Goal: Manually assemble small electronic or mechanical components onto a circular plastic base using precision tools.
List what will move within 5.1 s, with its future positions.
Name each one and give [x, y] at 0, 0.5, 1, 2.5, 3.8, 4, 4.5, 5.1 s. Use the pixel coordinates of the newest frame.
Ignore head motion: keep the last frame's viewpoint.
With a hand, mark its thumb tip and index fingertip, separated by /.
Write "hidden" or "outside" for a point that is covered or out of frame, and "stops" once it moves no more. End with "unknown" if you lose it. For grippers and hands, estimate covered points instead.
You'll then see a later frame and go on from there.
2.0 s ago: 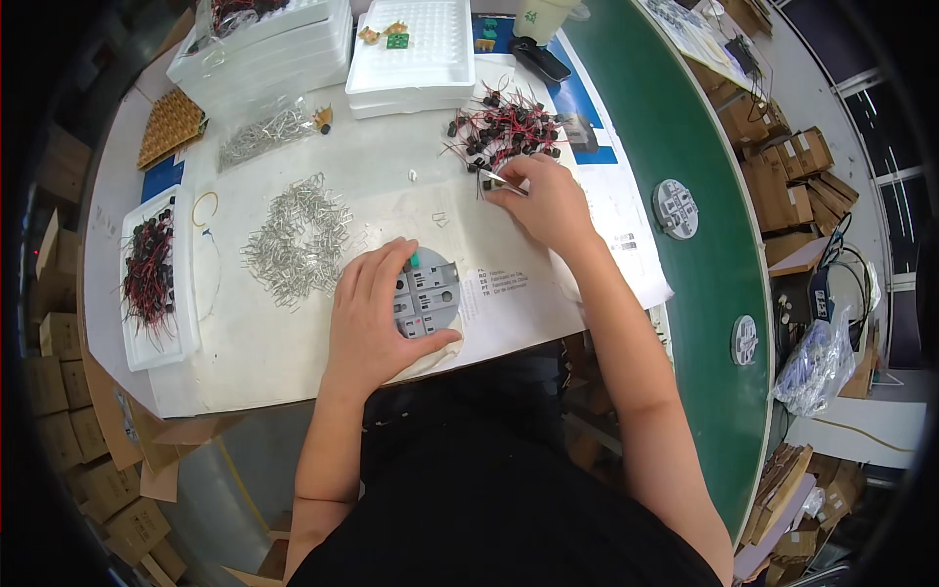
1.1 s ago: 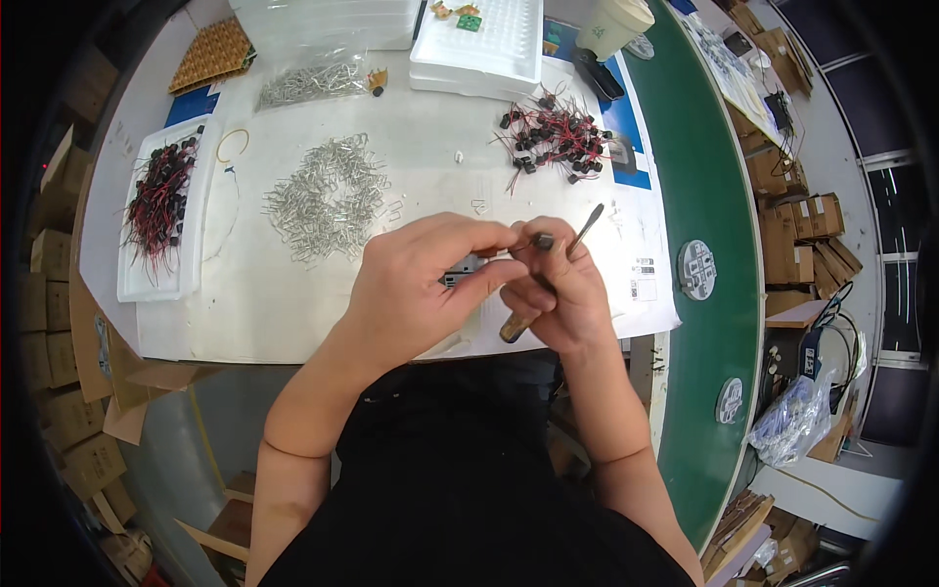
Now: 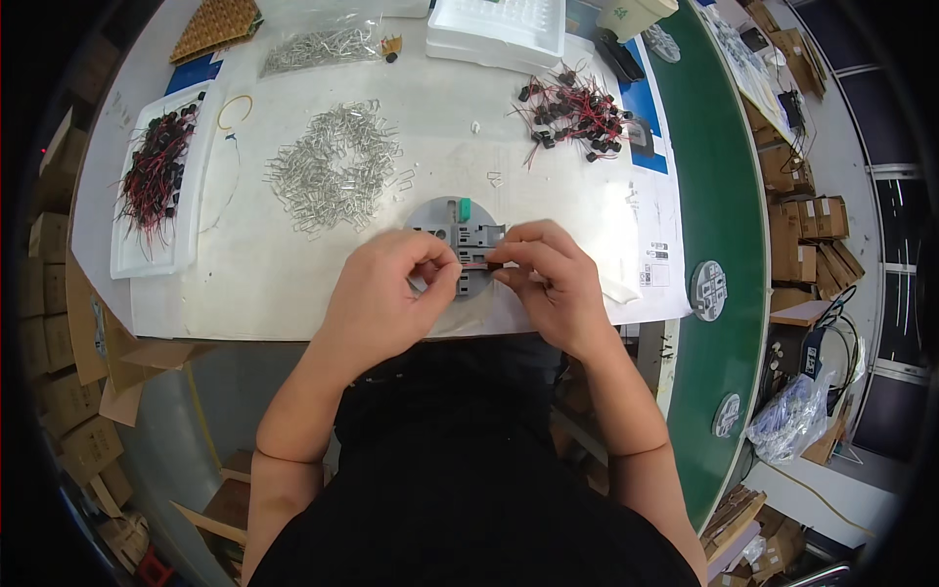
slim metal hand tool: [511, 270] [487, 297] [558, 246] [481, 266] [468, 264] [465, 262] stops
round gray plastic base: [456, 247] [452, 246] [446, 244] [475, 253] [474, 247] stops
left hand: [449, 278]/[446, 272] [462, 267]/[458, 254] [461, 272]/[457, 251] [467, 314]/[450, 202] stops
right hand: [499, 275]/[495, 256] [499, 279]/[485, 256] [542, 212]/[504, 260] [493, 264]/[513, 269] [477, 266]/[500, 267] [473, 266]/[498, 267] [481, 264]/[507, 270] [491, 275]/[501, 266]

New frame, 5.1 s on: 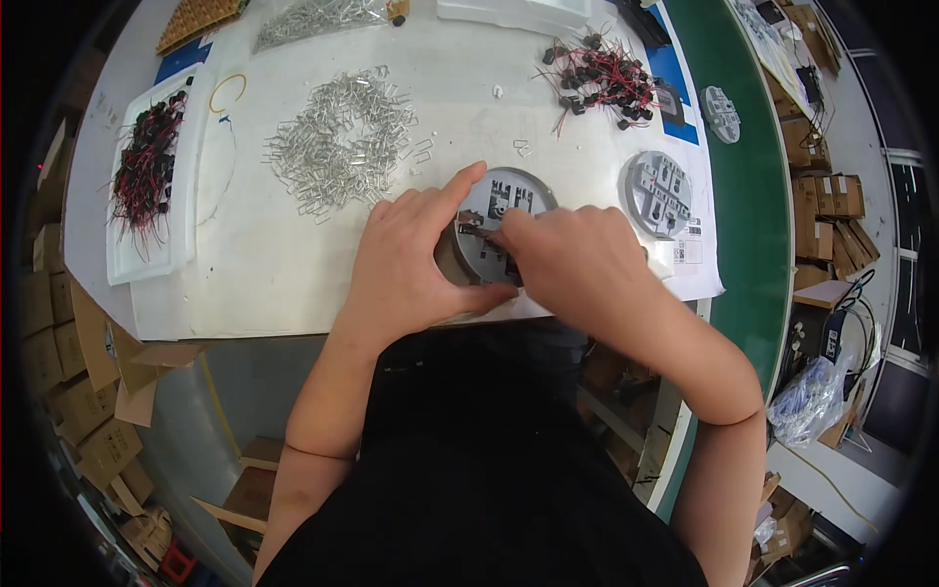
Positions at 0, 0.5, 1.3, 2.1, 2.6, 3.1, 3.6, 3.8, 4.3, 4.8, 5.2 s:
slim metal hand tool: [489, 235] [549, 297] [742, 144] [523, 149] [519, 89] [546, 144] [531, 155] [527, 155] [536, 202] [511, 282] [507, 281]
round gray plastic base: [505, 226] [572, 221] [780, 322] stops
round gray plastic base: [720, 113] [720, 113] [712, 111] [485, 246] [487, 238] [489, 234] [487, 234] [492, 233] [486, 235] [496, 240] [508, 250]
small green block: hidden [458, 223] [399, 243] [464, 199] [468, 206] [471, 212] [466, 218] [467, 218] [469, 217] [478, 204] [495, 212]
left hand: [497, 295]/[482, 171] [459, 221]/[464, 196] [422, 271]/[415, 229] [487, 300]/[479, 205] [494, 292]/[483, 199] stops
right hand: [523, 254]/[534, 245] [542, 258]/[569, 193] [713, 147]/[718, 144] [535, 163]/[533, 151] [518, 129]/[515, 114] [513, 186]/[527, 189] [513, 193]/[531, 198] [510, 190]/[528, 198] [524, 206]/[519, 192] [513, 249]/[520, 222] [510, 250]/[514, 221]

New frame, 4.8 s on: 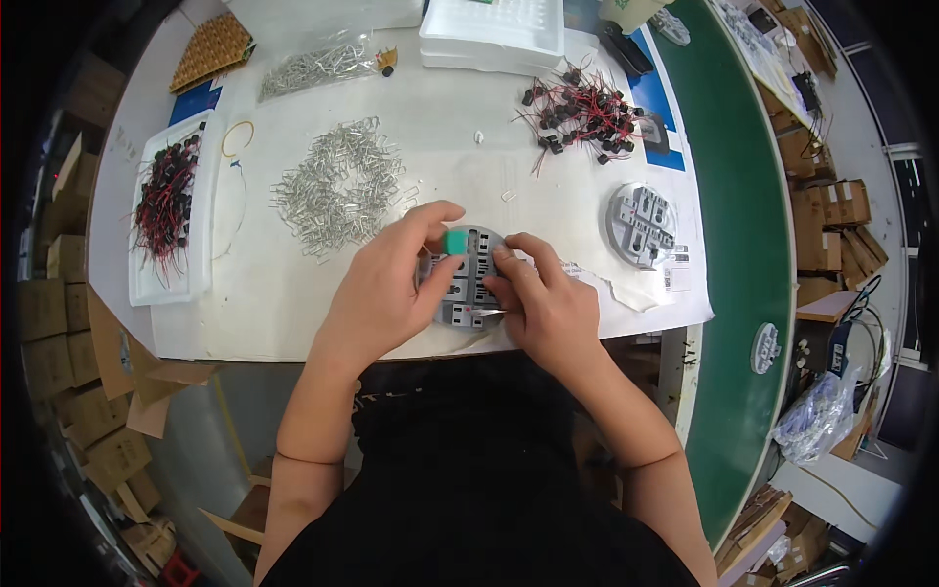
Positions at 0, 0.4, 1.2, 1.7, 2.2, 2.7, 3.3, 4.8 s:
slim metal hand tool: [493, 313] [487, 312] [613, 177] [612, 255] [522, 304] [531, 356] [675, 295] [469, 282]
small green block: [456, 242] [475, 248] [480, 246] [480, 246] [480, 246] [480, 246] [408, 262] hidden
black buzzer with red wires: hidden hidden [585, 177] [522, 258] [506, 287] [500, 290] hidden hidden
left hand: [456, 261]/[454, 228] [468, 262]/[478, 228] [502, 297]/[486, 201] [497, 269]/[501, 248] [472, 291]/[469, 283] [482, 293]/[472, 284] [491, 324]/[483, 234] [475, 336]/[441, 228]
right hand: [495, 281]/[499, 256] [491, 283]/[493, 256] [587, 188]/[592, 176] [528, 273]/[524, 255] [527, 296]/[516, 282] [516, 314]/[520, 310] [684, 261]/[630, 301] [479, 285]/[506, 287]

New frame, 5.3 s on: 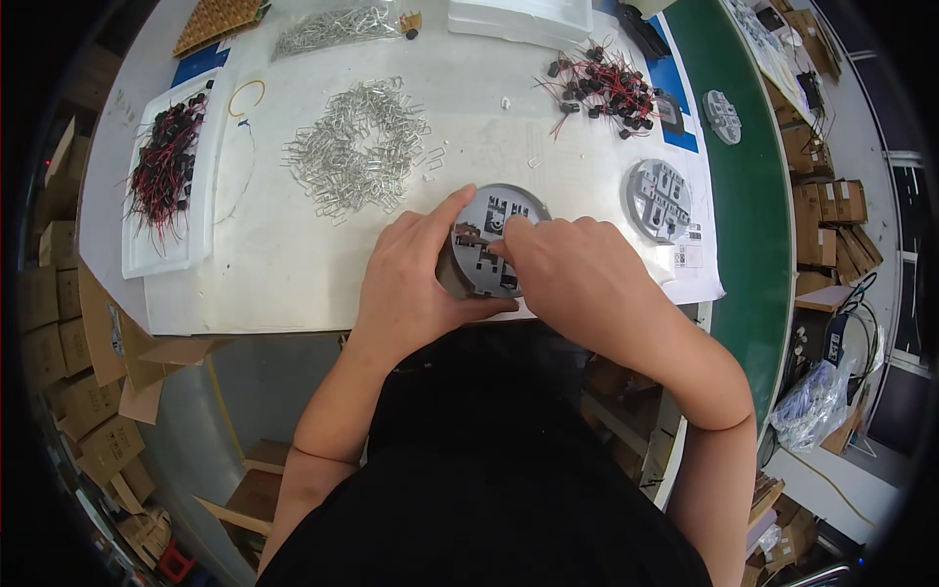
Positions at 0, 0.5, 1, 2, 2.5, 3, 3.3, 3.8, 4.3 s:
slim metal hand tool: [490, 245] [494, 248] [523, 238] [579, 219] [522, 146] [544, 144] [541, 154] [541, 155] [526, 220]
round gray plastic base: [502, 241] [501, 240] [586, 232] [789, 281] stops
round gray plastic base: [720, 116] [720, 116] [720, 116] [553, 211] [484, 250] [486, 237] stops
small green block: hidden hidden hidden [416, 191] [446, 188] [457, 186] stops
left hand: [507, 299]/[472, 190] [505, 302]/[471, 189] [449, 237]/[460, 213] [463, 287]/[443, 197] [484, 304]/[465, 190] [498, 291]/[480, 190] unknown
right hand: [521, 261]/[529, 258] [528, 265]/[537, 263] [581, 253]/[614, 219] [599, 229]/[597, 211] [540, 164]/[539, 152] [517, 186]/[528, 188] [521, 192]/[532, 187] [520, 193]/[532, 193] [521, 235]/[512, 196]

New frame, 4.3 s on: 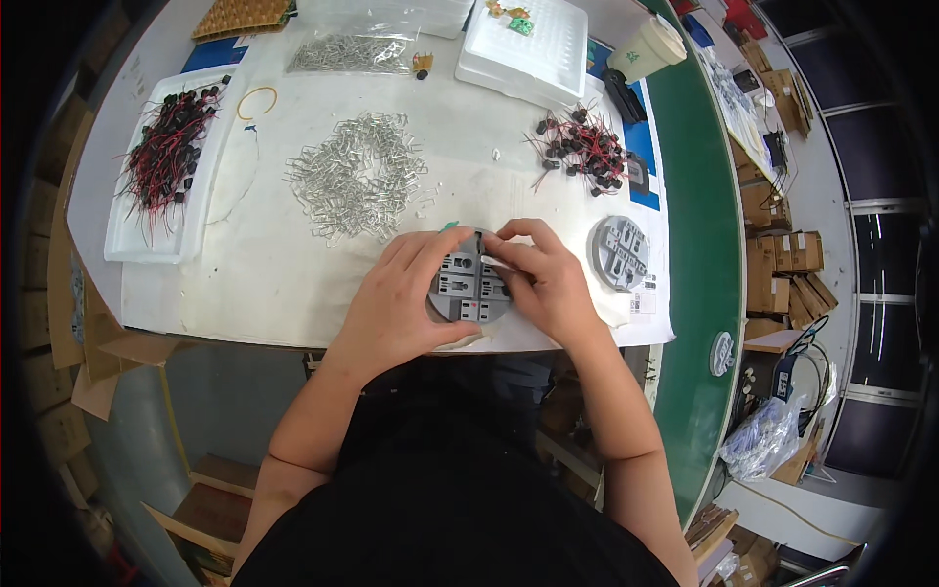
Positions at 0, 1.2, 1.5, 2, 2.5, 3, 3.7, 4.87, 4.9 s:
slim metal hand tool: [499, 263] [563, 187] [575, 173] [591, 166] [587, 179] [599, 276] [573, 294] [599, 315] [594, 306]
round gray plastic base: [469, 277] [488, 284] [492, 286] [491, 285] [491, 285] [491, 285] [491, 285] [475, 278] [476, 279]
small green block: [449, 227] [487, 248] [493, 248] [499, 243] [499, 243] [499, 243] [499, 243] [489, 239] [490, 240]
black buzzer with red wires: hidden hidden hidden [560, 195] [570, 201] [539, 266] [522, 283] [500, 288] [500, 288]
black buzzer with red wires: hidden hidden hidden [571, 210] [514, 236] stops
left hand: [467, 328]/[464, 233] [472, 258]/[471, 236] [475, 264]/[480, 231] [473, 241]/[467, 193] [453, 254]/[448, 214] [526, 285]/[525, 264] [501, 287]/[497, 286] [474, 322]/[486, 228] [474, 322]/[486, 229]
right hand: [493, 275]/[488, 240] [536, 249]/[542, 231] [586, 189]/[586, 185] [571, 187]/[577, 179] [566, 203]/[567, 189] [544, 281]/[547, 259] [517, 296]/[517, 271] [545, 288]/[531, 279] [570, 274]/[536, 275]

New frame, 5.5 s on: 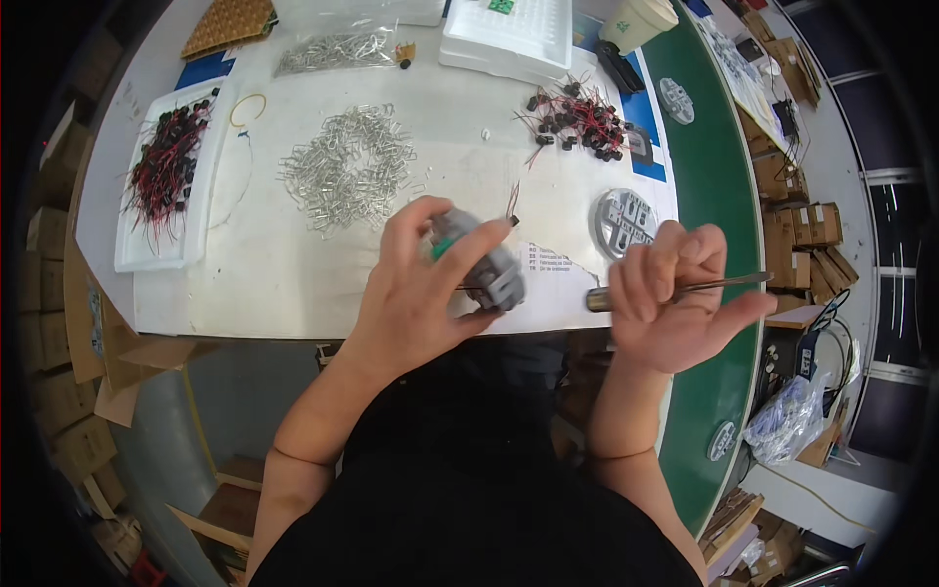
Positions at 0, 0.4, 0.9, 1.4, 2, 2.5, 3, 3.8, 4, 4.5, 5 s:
slim metal hand tool: [678, 289] [522, 258] [481, 272] [477, 271] [477, 271] [476, 272] [475, 269] [489, 270] [479, 276] [464, 274] hidden
round gray plastic base: [478, 261] [454, 275] [484, 261] [483, 262] [486, 261] [485, 262] [484, 262] [482, 261] [484, 258] [482, 260] [474, 256]
left hand: [486, 305]/[494, 212] [447, 330]/[431, 230] [475, 322]/[457, 212] [473, 320]/[459, 211] [472, 319]/[461, 210] [472, 322]/[463, 212] [476, 321]/[463, 210] [471, 323]/[459, 208] [472, 323]/[459, 207] [476, 325]/[453, 210] [432, 301]/[422, 211]
right hand: [756, 266]/[689, 280] [534, 264]/[541, 267] [494, 277]/[519, 283] [494, 277]/[514, 279] [490, 279]/[509, 281] [491, 280]/[510, 282] [498, 280]/[518, 283] [508, 284]/[518, 281] [497, 283]/[515, 286] [510, 302]/[509, 299] [465, 317]/[469, 294]

